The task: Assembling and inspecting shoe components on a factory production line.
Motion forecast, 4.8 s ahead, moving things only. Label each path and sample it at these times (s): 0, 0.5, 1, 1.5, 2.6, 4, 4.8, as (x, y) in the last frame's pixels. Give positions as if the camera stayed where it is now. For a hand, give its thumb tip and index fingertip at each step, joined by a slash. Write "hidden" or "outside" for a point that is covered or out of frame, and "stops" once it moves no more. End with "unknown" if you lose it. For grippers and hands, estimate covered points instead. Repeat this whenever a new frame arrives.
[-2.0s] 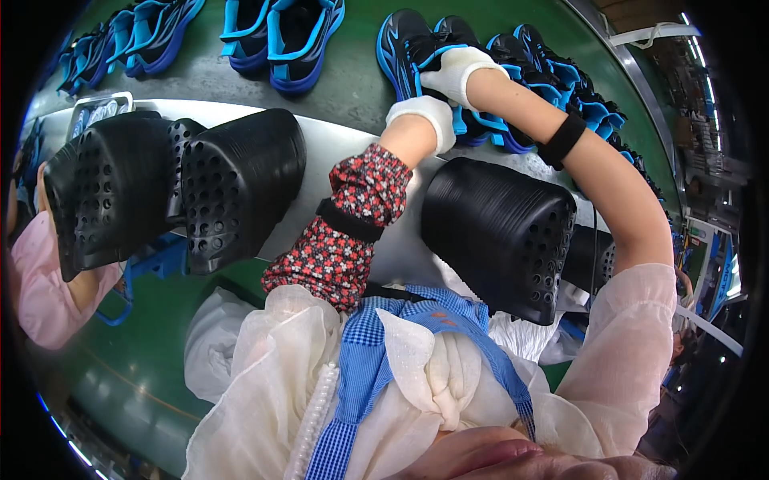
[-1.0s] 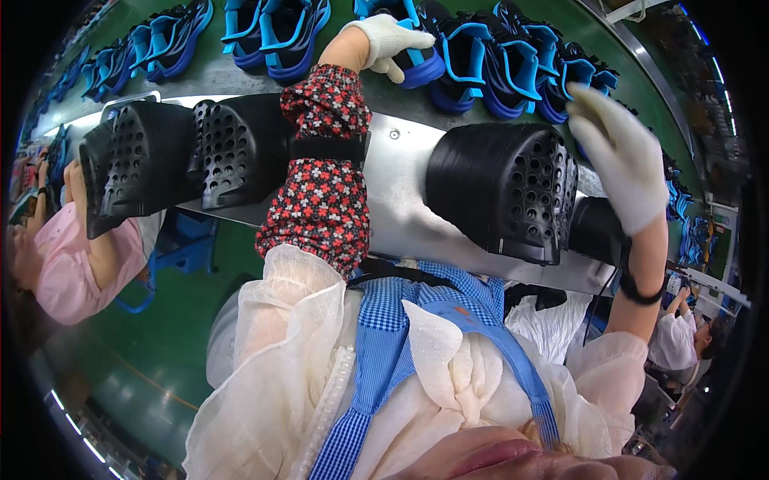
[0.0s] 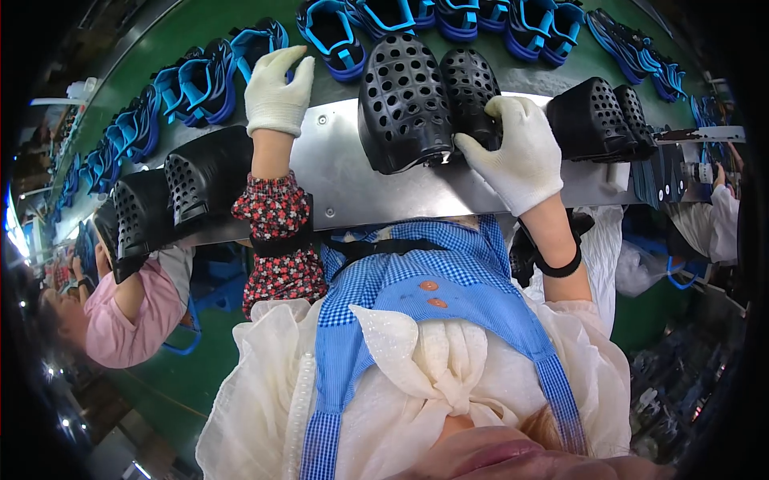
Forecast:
black and blue sneaker: (332, 38) (332, 38) (332, 38) (332, 38) (295, 48) (233, 71) (233, 71)
black and blue sneaker: (384, 17) (384, 17) (384, 17) (384, 17) (384, 17) (357, 25) (368, 42)
black and blue sneaker: hidden hidden hidden hidden hidden (429, 27) (418, 43)
black perforated shoe insert: (471, 94) (480, 97) (395, 58) (324, 31) hidden hidden hidden
left hand: (307, 60)/(301, 48) (325, 60)/(322, 48) (347, 10)/outside (290, 17)/(311, 1) (358, 71)/(354, 73) (404, 50)/(389, 53) (401, 67)/(387, 62)
right hand: (466, 138)/(493, 110) (478, 140)/(507, 116) (479, 112)/(462, 49) (337, 47)/(367, 16) (324, 51)/(345, 43) (412, 30)/(419, 21) (454, 29)/(455, 19)

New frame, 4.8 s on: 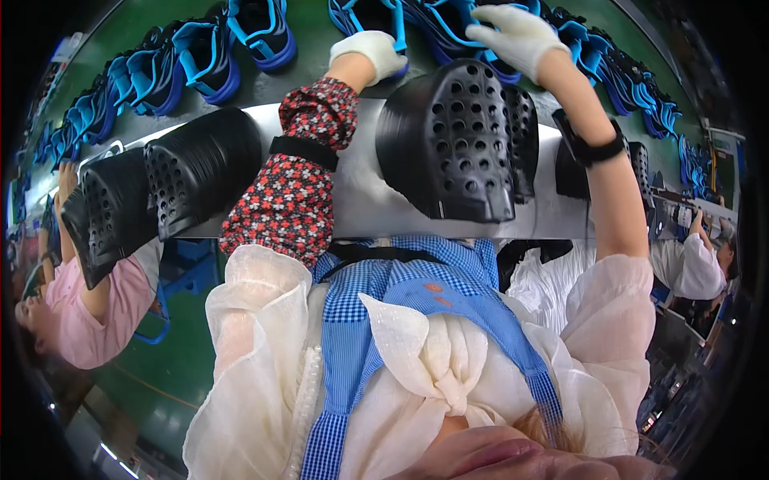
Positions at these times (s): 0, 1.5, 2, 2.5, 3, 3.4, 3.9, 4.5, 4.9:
black and blue sneaker: (370, 26) (332, 69) (349, 37) (367, 38) (336, 31) (327, 40) (300, 32) (265, 34) (265, 34)
black perforated shoe insert: (521, 134) (383, 19) (408, 18) (382, 26) hidden hidden hidden hidden hidden
black perforated shoe insert: hidden hidden hidden hidden hidden hidden (524, 125) (507, 96) (502, 100)
left hand: (402, 59)/(385, 49) outside outside outside (407, 70)/(391, 64) (400, 70)/(388, 69) (342, 53)/(322, 43) (362, 26)/(345, 10) (373, 30)/(358, 12)
right hand: (474, 35)/(473, 22) (397, 52)/(423, 19) (423, 13)/(450, 11) (380, 14)/(409, 11) (362, 42)/(375, 33) (352, 31)/(360, 29) (501, 46)/(486, 22) (492, 140)/(516, 107) (495, 148)/(517, 122)

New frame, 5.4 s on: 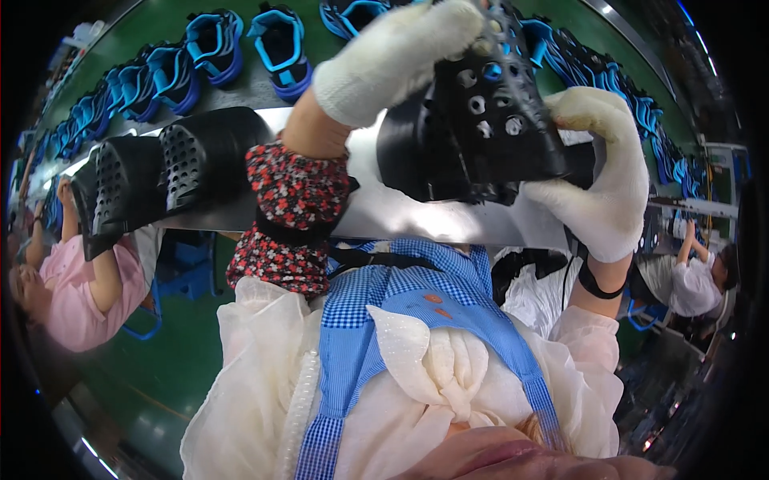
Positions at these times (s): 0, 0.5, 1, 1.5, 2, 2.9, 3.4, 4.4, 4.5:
black and blue sneaker: (353, 19) (353, 19) (353, 19) (336, 34) (335, 39) (281, 54) stops
black and blue sneaker: (434, 43) (434, 43) (434, 43) (434, 43) (434, 43) (434, 43) (406, 41) (397, 46) (397, 46)
black and blue sneaker: hidden hidden hidden hidden hidden (460, 49) (476, 62) (450, 39) (450, 39)
black perforated shoe insert: (495, 102) (388, 29) (382, 15) (374, 31) hidden hidden hidden hidden hidden
black perforated shoe insert: (457, 155) (457, 155) (457, 155) (457, 155) (457, 155) (457, 155) (457, 155) (487, 148) (486, 151)
left hand: (461, 29)/(483, 11) (388, 2)/(390, 0) outside (399, 66)/(387, 55) (388, 78)/(385, 73) (381, 56)/(366, 44) (442, 87)/(427, 82) (414, 67)/(411, 52) (411, 60)/(411, 50)
right hand: (529, 176)/(565, 106) (431, 62)/(444, 24) (414, 39)/(442, 30) (403, 31)/(420, 28) (359, 40)/(374, 39) (435, 36)/(432, 22) (484, 71)/(493, 64) (496, 224)/(508, 168) (502, 224)/(515, 168)

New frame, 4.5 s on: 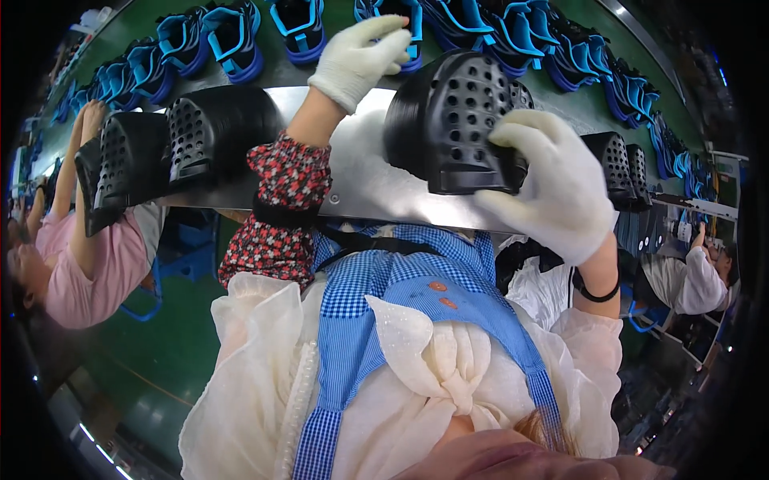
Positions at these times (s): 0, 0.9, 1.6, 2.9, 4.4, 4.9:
black and blue sneaker: (389, 22) (389, 22) (379, 31) (372, 27) (294, 17) (294, 17)
black perforated shoe insert: (472, 120) (394, 19) hidden hidden hidden hidden
black perforated shoe insert: hidden hidden (503, 142) (503, 142) (501, 68) outside
left hand: (406, 35)/(407, 26) outside (434, 80)/(424, 78) (419, 57)/(389, 69) outside outside
right hand: (491, 192)/(503, 138) (410, 44)/(433, 27) (398, 21)/(420, 22) (445, 11)/(442, 3) (537, 140)/(557, 71) (481, 13)/outside

